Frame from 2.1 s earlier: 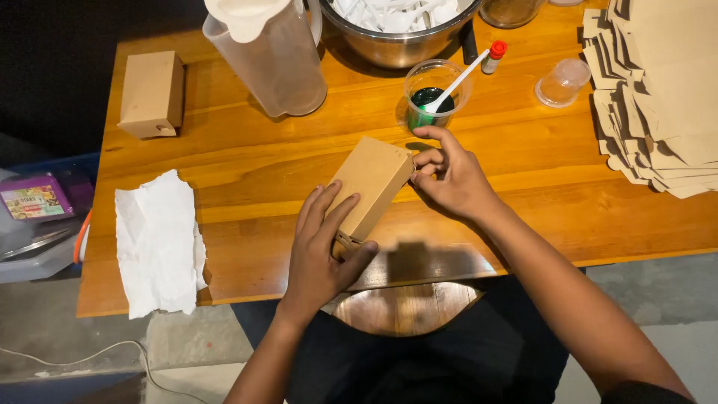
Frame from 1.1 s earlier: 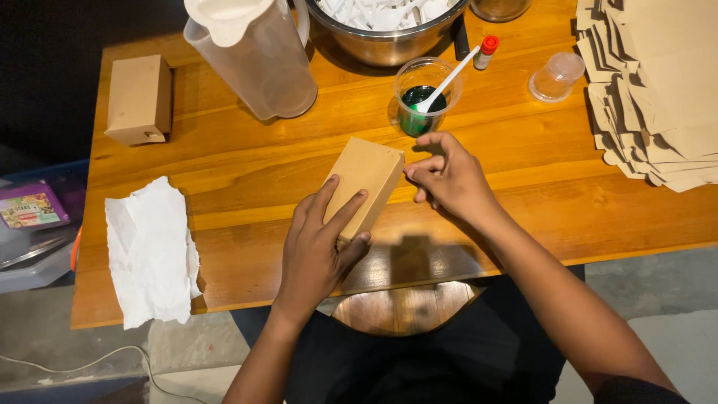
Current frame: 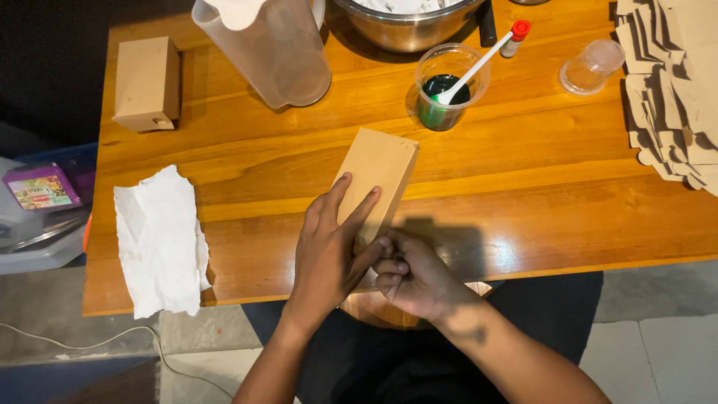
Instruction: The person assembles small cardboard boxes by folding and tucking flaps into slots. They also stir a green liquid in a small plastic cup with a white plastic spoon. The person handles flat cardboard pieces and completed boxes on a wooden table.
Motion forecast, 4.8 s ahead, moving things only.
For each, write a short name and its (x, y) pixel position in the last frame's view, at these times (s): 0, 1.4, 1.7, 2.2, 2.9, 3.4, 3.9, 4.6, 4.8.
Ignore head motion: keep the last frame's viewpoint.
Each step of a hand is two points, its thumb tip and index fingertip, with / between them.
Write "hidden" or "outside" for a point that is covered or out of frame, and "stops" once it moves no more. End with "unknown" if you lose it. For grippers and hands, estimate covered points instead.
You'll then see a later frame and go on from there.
folded brown cardboard box: (376, 184) (365, 200) (368, 201) (360, 191) (369, 178) (369, 174) (368, 175) (360, 187) (360, 189)
left hand: (383, 243)/(379, 191) (351, 273)/(350, 243) (358, 259)/(322, 228) (336, 255)/(330, 252) (347, 247)/(341, 231) (360, 330)/(359, 318) unknown
right hand: (385, 234)/(389, 243) (380, 249)/(396, 209) (387, 245)/(391, 227) (338, 257)/(331, 255) (312, 258)/(311, 256) (319, 244)/(318, 250) (318, 253)/(313, 253) (389, 224)/(390, 201) (367, 228)/(370, 239)

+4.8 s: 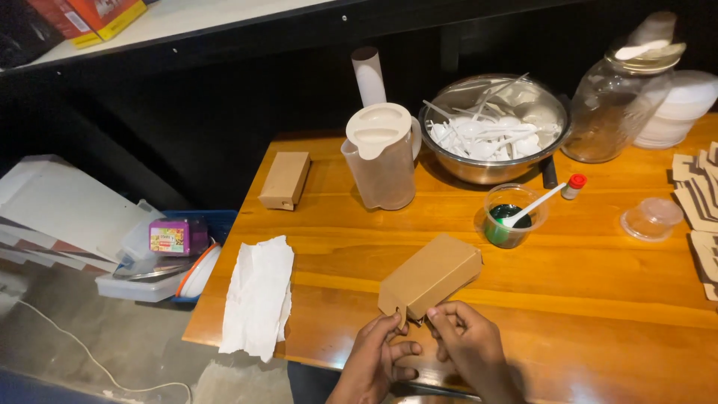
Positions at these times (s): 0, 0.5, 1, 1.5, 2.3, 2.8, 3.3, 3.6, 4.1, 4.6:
left hand: (399, 312)/(404, 320) (399, 340)/(388, 332) (379, 317)/(380, 315) (394, 324)/(390, 320) (398, 318)/(398, 314) (401, 320)/(402, 318) (410, 319)/(409, 315) (406, 314)/(408, 311) (409, 318)/(408, 318) (409, 317)/(407, 317)
right hand: (431, 313)/(432, 324) (423, 326)/(420, 307) (432, 310)/(427, 306) (432, 315)/(429, 315) (425, 318)/(431, 333) (423, 321)/(426, 338) (420, 320)/(415, 324) (430, 320)/(417, 323) (419, 320)/(413, 325) (422, 319)/(430, 339)

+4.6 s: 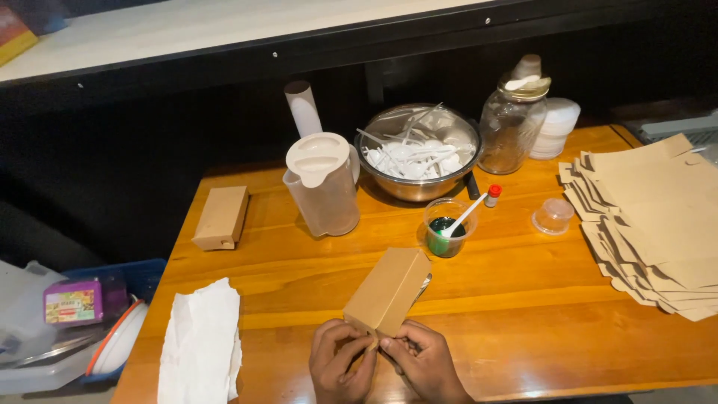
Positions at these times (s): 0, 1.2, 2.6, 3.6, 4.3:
right hand: (384, 340)/(395, 359) (386, 339)/(396, 356) (391, 336)/(391, 343) (389, 341)/(387, 352) (387, 340)/(390, 350)

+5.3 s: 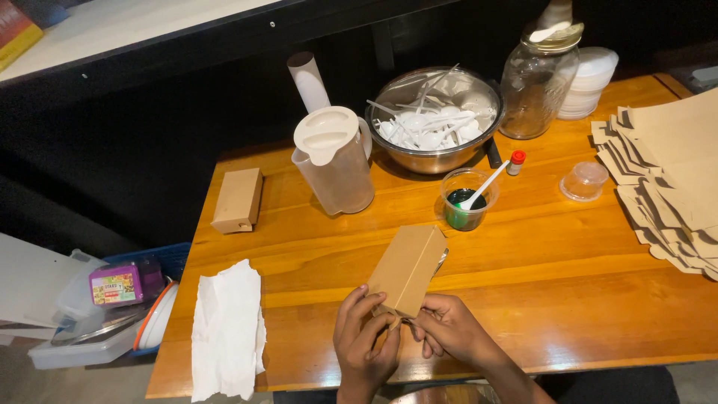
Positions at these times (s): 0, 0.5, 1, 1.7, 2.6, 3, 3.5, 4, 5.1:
left hand: (392, 316)/(391, 318) (403, 320)/(395, 321) (409, 323)/(424, 309) (411, 317)/(411, 314) (389, 337)/(380, 327) (392, 330)/(400, 327) (397, 328)/(395, 335) (401, 322)/(403, 314) (391, 320)/(388, 345)
right hand: (411, 317)/(418, 335) (398, 311)/(400, 321) (409, 307)/(401, 317) (408, 310)/(394, 298) (410, 303)/(402, 307) (404, 310)/(413, 324) (401, 311)/(413, 328) (404, 306)/(402, 311) (413, 308)/(409, 310)

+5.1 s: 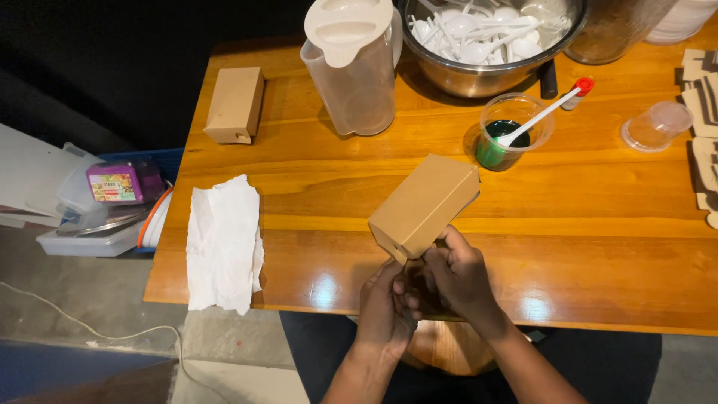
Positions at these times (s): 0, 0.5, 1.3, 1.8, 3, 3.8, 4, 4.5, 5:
folded brown cardboard box: (425, 208) (421, 211) (423, 203) (429, 199) (427, 199) (327, 190) (250, 142) (224, 80) (222, 90)
left hand: (401, 260)/(395, 287) (401, 260)/(405, 273) (383, 251)/(387, 219) (434, 233)/(417, 195) (436, 228)/(432, 197) (335, 228)/(321, 160) (260, 172)/(230, 114) (238, 94)/(207, 55) (371, 164)/(333, 129)
right hand: (427, 251)/(422, 252) (495, 232)/(486, 235) (488, 202)/(470, 192) (474, 213)/(468, 207) (471, 199)/(465, 181) (479, 189)/(472, 177) (475, 197)/(469, 187) (465, 192)/(461, 190) (480, 232)/(489, 233)

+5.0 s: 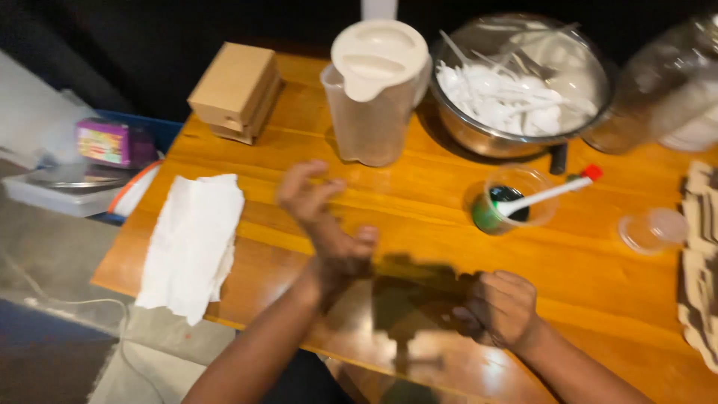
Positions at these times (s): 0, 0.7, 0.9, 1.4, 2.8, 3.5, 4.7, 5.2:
white plastic spoon: (541, 196) (510, 190) (513, 184) (533, 196) (510, 202) (523, 184) (516, 190) (512, 197)
left hand: (369, 218)/(337, 170) (496, 240)/(488, 180) (496, 235)/(492, 179) (493, 240)/(490, 179) (494, 218)/(486, 173) (482, 227)/(485, 174) (489, 227)/(488, 181) (491, 225)/(490, 181)
right hand: (466, 305)/(475, 305) (519, 189)/(517, 169) (522, 170)/(519, 163) (544, 191)/(558, 194) (515, 196)/(508, 186) (520, 163)/(516, 154) (519, 196)/(503, 185) (523, 193)/(511, 184)

